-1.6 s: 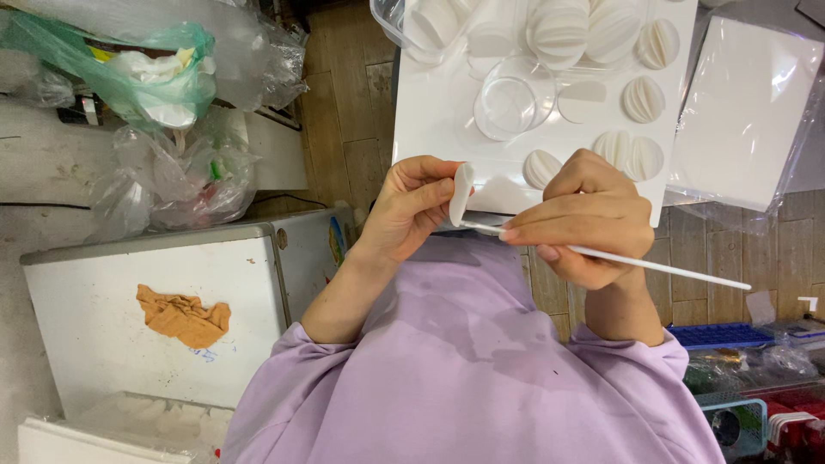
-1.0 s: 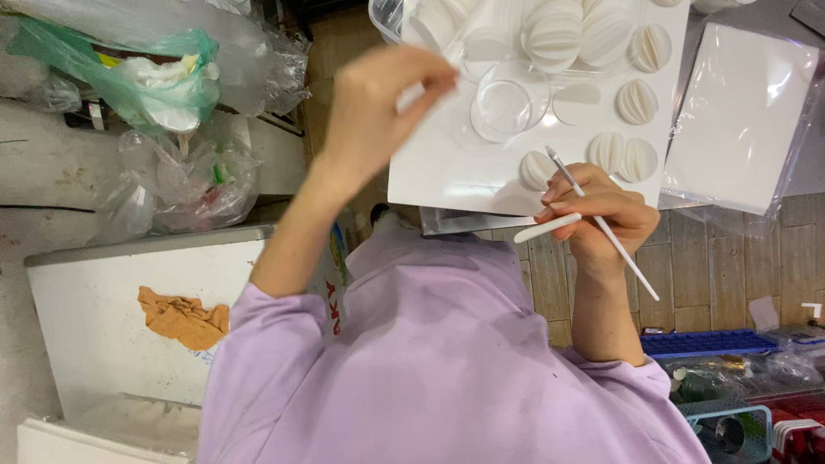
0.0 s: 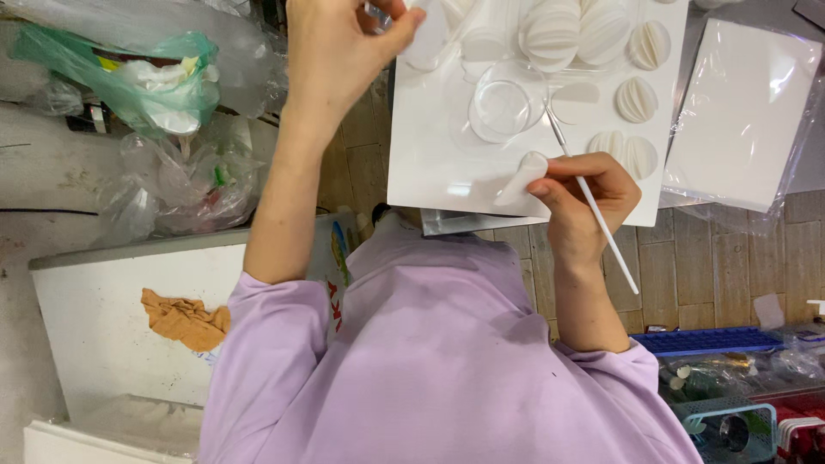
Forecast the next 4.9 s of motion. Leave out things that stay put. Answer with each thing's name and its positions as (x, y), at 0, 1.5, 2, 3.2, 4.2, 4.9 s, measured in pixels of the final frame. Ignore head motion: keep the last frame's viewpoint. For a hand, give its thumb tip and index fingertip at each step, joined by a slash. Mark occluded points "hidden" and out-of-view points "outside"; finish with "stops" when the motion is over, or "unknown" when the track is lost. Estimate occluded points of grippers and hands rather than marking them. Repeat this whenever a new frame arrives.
thin white paintbrush: (593, 202) (607, 177) (703, 103) (649, 166) (641, 180) (585, 203)
white pleated paper ball: (522, 180) (548, 126) (597, 58) (561, 167) (554, 165) (519, 184)
right hand: (528, 176)/(549, 167) (545, 136)/(572, 133) (587, 129)/(632, 58) (574, 165)/(586, 152) (570, 190)/(595, 167) (537, 201)/(555, 189)

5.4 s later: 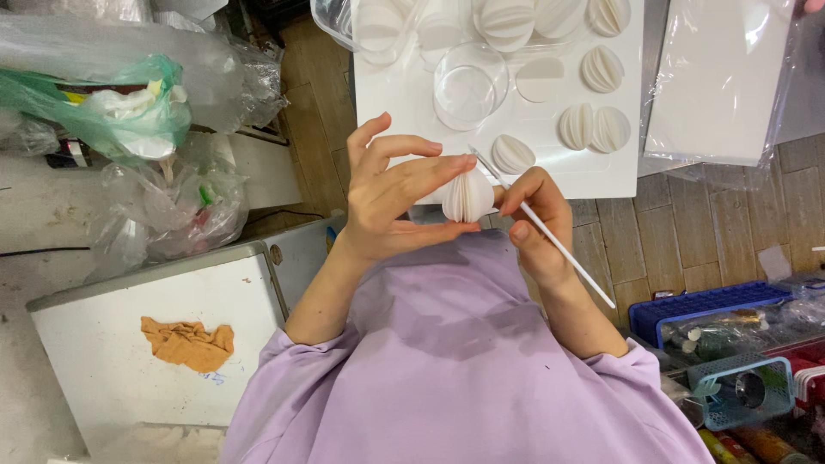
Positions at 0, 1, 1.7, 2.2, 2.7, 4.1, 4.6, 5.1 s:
thin white paintbrush: (543, 228) (717, 190) (697, 213) (589, 224) (585, 224) (579, 213) (607, 99) (587, 54)
white pleated paper ball: (467, 196) (694, 140) hidden hidden hidden hidden hidden hidden
white pleated paper ball: (512, 153) (512, 153) (521, 181) (528, 201) (512, 214) (508, 181) (420, 163) (411, 158)
left hand: (480, 226)/(464, 164) (492, 182)/(505, 147) (504, 165)/(507, 148) (531, 228)/(538, 187) (505, 247)/(518, 190) (513, 202)/(520, 169) (389, 179)/(414, 115) (384, 174)/(407, 121)
right hand: (517, 227)/(513, 205) (685, 139)/(721, 153) (697, 164)/(698, 170) (541, 207)/(554, 200) (535, 230)/(553, 205) (513, 201)/(560, 187) (547, 65)/(561, 64) (514, 63)/(543, 61)

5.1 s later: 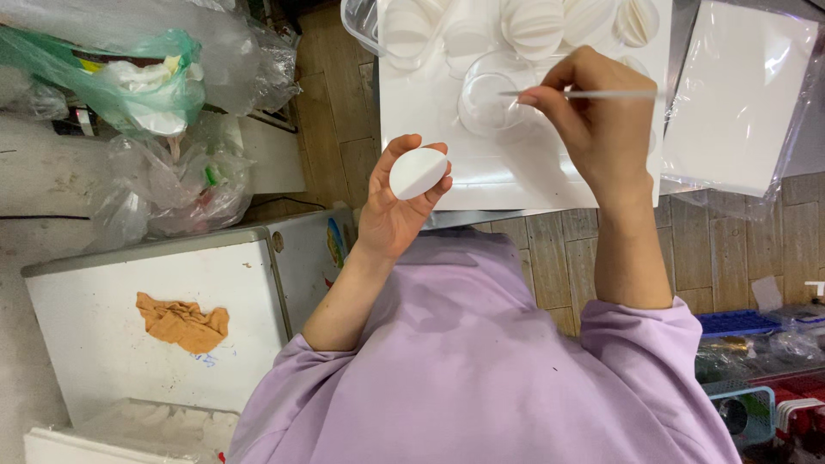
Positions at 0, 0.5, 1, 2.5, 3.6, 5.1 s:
thin white paintbrush: (593, 94) (564, 231) (540, 254) (659, 217) (637, 214) (649, 192)
white pleated paper ball: (418, 173) (436, 178) (437, 180) (604, 205) (571, 199) (561, 164)
left hand: (390, 189)/(417, 139) (410, 205)/(428, 140) (414, 210)/(433, 144) (545, 109)/(539, 96) (537, 83)/(551, 85) (551, 189)/(537, 185)
right hand: (524, 95)/(551, 96) (550, 225)/(552, 206) (517, 243)/(519, 233) (613, 213)/(624, 204) (583, 204)/(600, 200) (561, 170)/(579, 170)

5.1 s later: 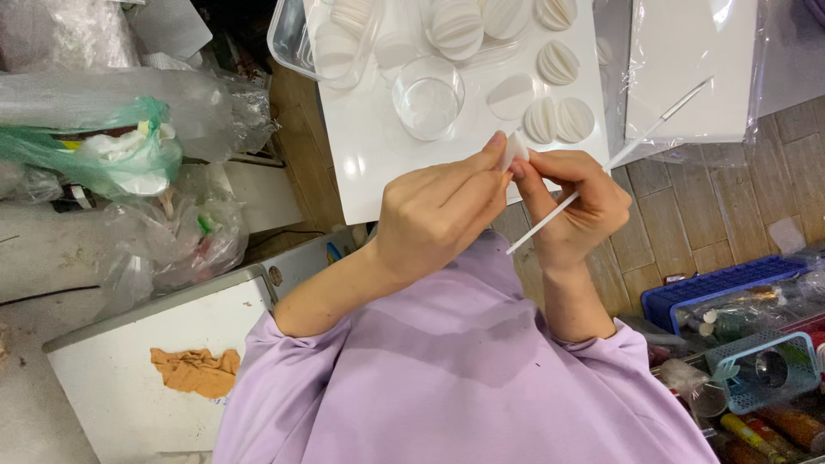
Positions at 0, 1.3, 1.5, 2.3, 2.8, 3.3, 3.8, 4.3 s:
thin white paintbrush: (608, 165) (588, 183) (567, 182) (555, 190) (556, 218) (551, 198) (551, 218) (552, 205)
white pleated paper ball: (516, 152) (492, 193) (506, 200) (498, 224) (496, 205) (490, 216) (502, 221) (504, 222)
left hand: (506, 178)/(492, 177) (501, 209)/(505, 176) (501, 230)/(505, 175) (482, 212)/(494, 191) (495, 237)/(492, 169) (476, 272)/(473, 178) (482, 266)/(497, 203) (489, 250)/(501, 204)
right hand: (520, 157)/(537, 154) (501, 205)/(521, 187) (515, 196)/(526, 182) (509, 216)/(514, 199) (510, 234)/(520, 156) (498, 249)/(509, 161) (523, 248)/(513, 169) (525, 250)/(514, 167)

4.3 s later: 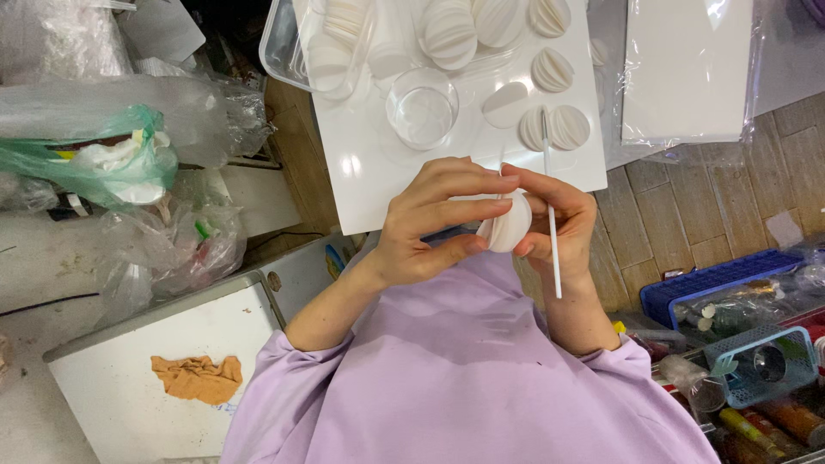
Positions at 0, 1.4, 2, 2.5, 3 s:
thin white paintbrush: (552, 206) hidden (752, 110) (559, 84) (540, 103)
left hand: (489, 251)/(502, 205) (379, 101)/(377, 74) (392, 63)/(381, 72) (382, 79)/(375, 55) (381, 129)/(374, 116)
right hand: (525, 251)/(513, 168) (714, 45)/(706, 37) (770, 122)/(761, 62) (532, 100)/(531, 69) (511, 96)/(510, 81)

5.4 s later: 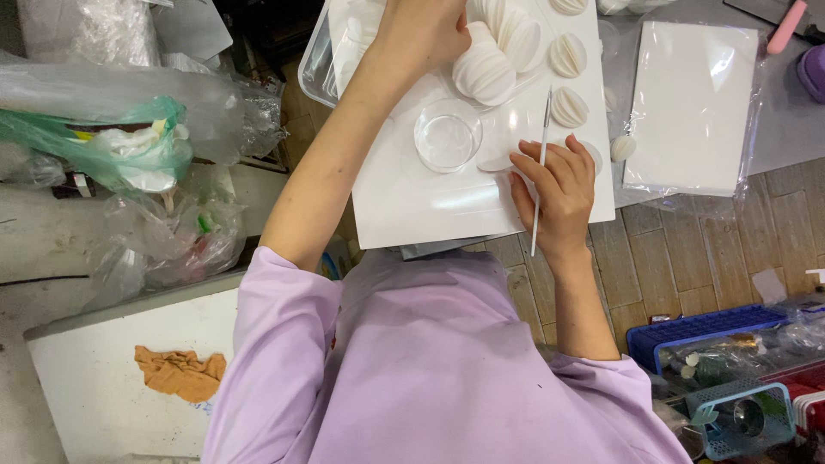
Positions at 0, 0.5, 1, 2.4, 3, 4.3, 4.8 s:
thin white paintbrush: (541, 171) (542, 169) (546, 171) (585, 129) (603, 239) (528, 200) (532, 174)
small stack of folded paper discs: hidden hidden (468, 31) (535, 117) (532, 111) stops
pair of white paper discs: hidden hidden hidden hidden (542, 238) (443, 213) (446, 185)
right hand: (514, 174)/(515, 157) (515, 171)/(515, 155) (521, 171)/(523, 158) (550, 133)/(558, 128) (599, 236)/(567, 208) (480, 203)/(483, 193) (482, 182)/(491, 170)

